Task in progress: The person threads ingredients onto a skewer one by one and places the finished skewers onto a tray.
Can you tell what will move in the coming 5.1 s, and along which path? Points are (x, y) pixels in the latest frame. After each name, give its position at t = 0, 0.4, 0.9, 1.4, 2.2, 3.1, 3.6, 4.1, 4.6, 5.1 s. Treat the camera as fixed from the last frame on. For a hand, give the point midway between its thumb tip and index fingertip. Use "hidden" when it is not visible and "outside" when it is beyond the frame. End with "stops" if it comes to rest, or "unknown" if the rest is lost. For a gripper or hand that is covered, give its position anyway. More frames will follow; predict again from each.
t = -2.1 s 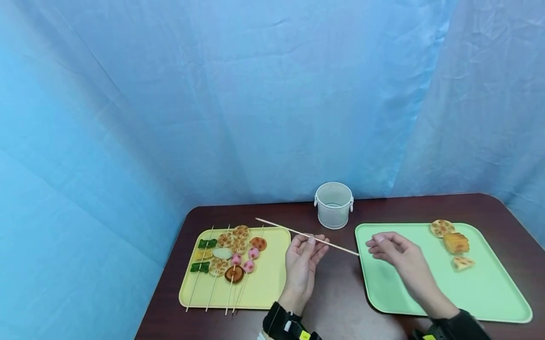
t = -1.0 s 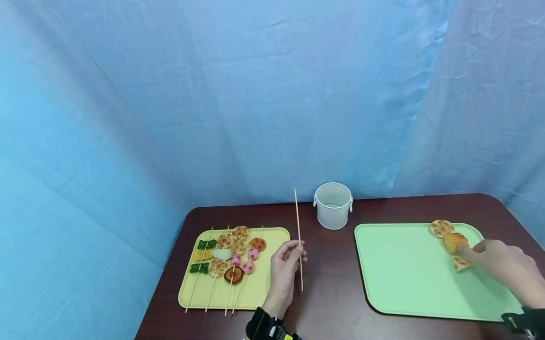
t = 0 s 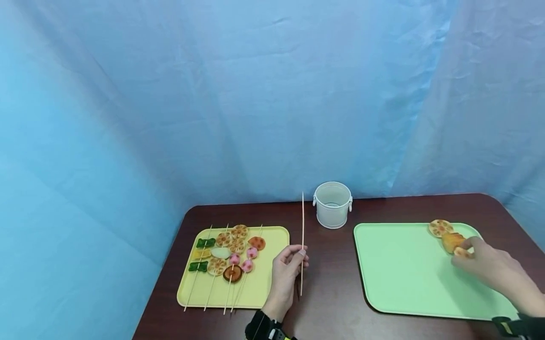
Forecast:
wooden skewer: (302, 245) (308, 251) (316, 257) (331, 273) (339, 271) (343, 261) (343, 257) (342, 254) (340, 253) (335, 254)
half lotus root slice: (462, 252) (427, 238) (403, 229) (387, 225) (374, 227) (356, 236) (346, 246) (339, 253) (336, 255) (331, 256)
left hand: (307, 248) (311, 254) (319, 260) (336, 273) (339, 277) (341, 270) (342, 268) (341, 266) (340, 265) (333, 266)
right hand: (456, 252) (425, 229) (405, 224) (390, 219) (377, 221) (359, 232) (349, 241) (342, 249) (343, 248) (391, 232)

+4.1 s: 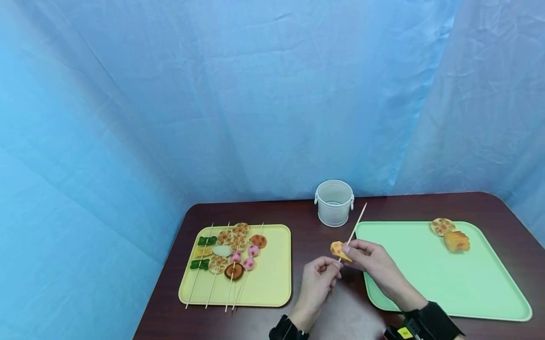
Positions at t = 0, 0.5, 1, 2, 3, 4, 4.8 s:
wooden skewer: (344, 252) (342, 252) (337, 252) (331, 253) (331, 254) (335, 256) (340, 265)
half lotus root slice: (341, 251) (338, 253) (333, 254) (327, 255) (327, 255) (331, 258) (337, 266)
yellow corn cob piece: (456, 242) (456, 242) (456, 242) (454, 241) (457, 239) (395, 230) (379, 219)
left hand: (342, 264) (341, 264) (335, 265) (329, 265) (329, 266) (332, 268) (337, 276)
right hand: (344, 248) (345, 246) (393, 230) (456, 225) (458, 237) (401, 223) (386, 216)

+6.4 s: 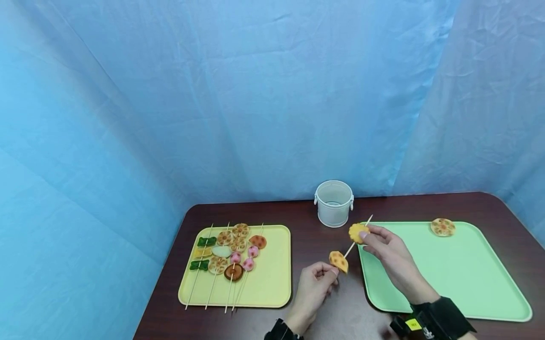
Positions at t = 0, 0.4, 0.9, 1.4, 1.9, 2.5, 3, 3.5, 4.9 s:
wooden skewer: (342, 260) (342, 259) (341, 260) (338, 259) (331, 260) (329, 259) (330, 259) stops
half lotus root slice: (339, 262) (338, 261) (338, 262) (334, 260) (329, 261) stops
yellow corn cob piece: (359, 233) (351, 241) (350, 244) (345, 246) (338, 247) (336, 248) (337, 248) (337, 248) (340, 251)
round lotus root slice: (443, 227) (443, 227) (443, 227) (443, 227) (440, 226) (437, 226) (441, 222) (442, 223) (403, 226)
left hand: (339, 271) (339, 270) (339, 270) (335, 269) (329, 270) stops
right hand: (364, 227) (357, 235) (354, 238) (360, 236) (417, 212) (435, 212) (439, 220) (438, 223) (408, 220)

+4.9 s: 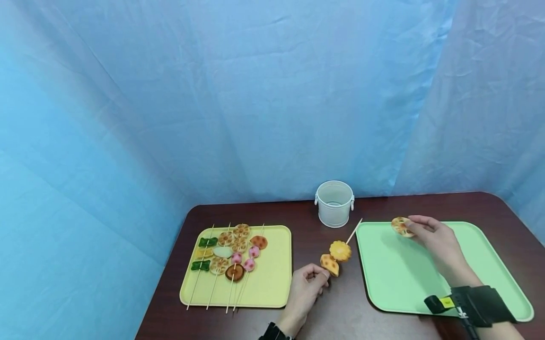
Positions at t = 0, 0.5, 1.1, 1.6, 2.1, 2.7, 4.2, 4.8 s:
wooden skewer: (333, 263) (338, 266) (339, 267) (338, 266) (339, 265) (338, 263) (294, 253) hidden
half lotus root slice: (330, 264) (335, 267) (335, 268) (336, 268) (337, 266) (335, 265) (292, 257) hidden
yellow corn cob piece: (341, 251) (347, 254) (348, 255) (348, 255) (348, 252) (346, 253) (298, 242) hidden
round lotus root slice: (403, 227) (387, 223) (378, 221) (376, 220) (366, 229) (358, 237) (303, 223) hidden
left hand: (330, 274) (335, 276) (336, 278) (335, 277) (336, 275) (334, 272) (292, 264) unknown
right hand: (408, 220) (394, 217) (386, 216) (382, 215) (372, 221) (363, 229) (369, 225) unknown

